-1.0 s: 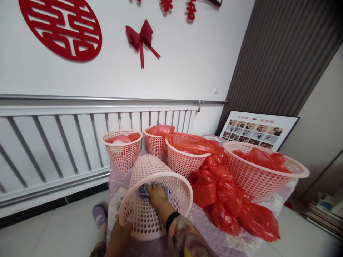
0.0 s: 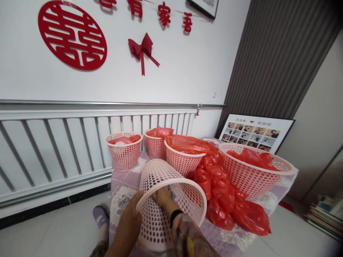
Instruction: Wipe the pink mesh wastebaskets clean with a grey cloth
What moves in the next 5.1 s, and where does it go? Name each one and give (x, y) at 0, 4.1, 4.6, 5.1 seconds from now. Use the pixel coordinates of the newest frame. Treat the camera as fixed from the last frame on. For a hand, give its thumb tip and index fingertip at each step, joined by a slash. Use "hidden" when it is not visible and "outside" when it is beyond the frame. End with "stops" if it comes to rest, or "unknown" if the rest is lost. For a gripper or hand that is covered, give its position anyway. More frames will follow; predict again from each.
empty pink mesh wastebasket: (167, 200) (164, 211) (164, 214) (167, 213)
grey cloth: hidden (163, 246) (167, 222) (171, 203)
left hand: (136, 213)/(142, 193) (151, 196)/(162, 186) (154, 195)/(165, 187) (158, 196)/(168, 186)

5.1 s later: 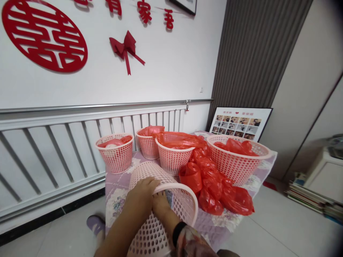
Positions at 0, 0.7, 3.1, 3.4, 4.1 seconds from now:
empty pink mesh wastebasket: (158, 207) (159, 210) (160, 223) (161, 225) (168, 221)
grey cloth: (165, 198) (166, 241) hidden (173, 213) (171, 250)
left hand: (149, 193)/(159, 182) (144, 202)/(150, 181) (162, 201)/(171, 192) (164, 202)/(173, 193) (144, 208)/(153, 189)
right hand: (150, 200)/(148, 196) outside/(155, 246) unknown

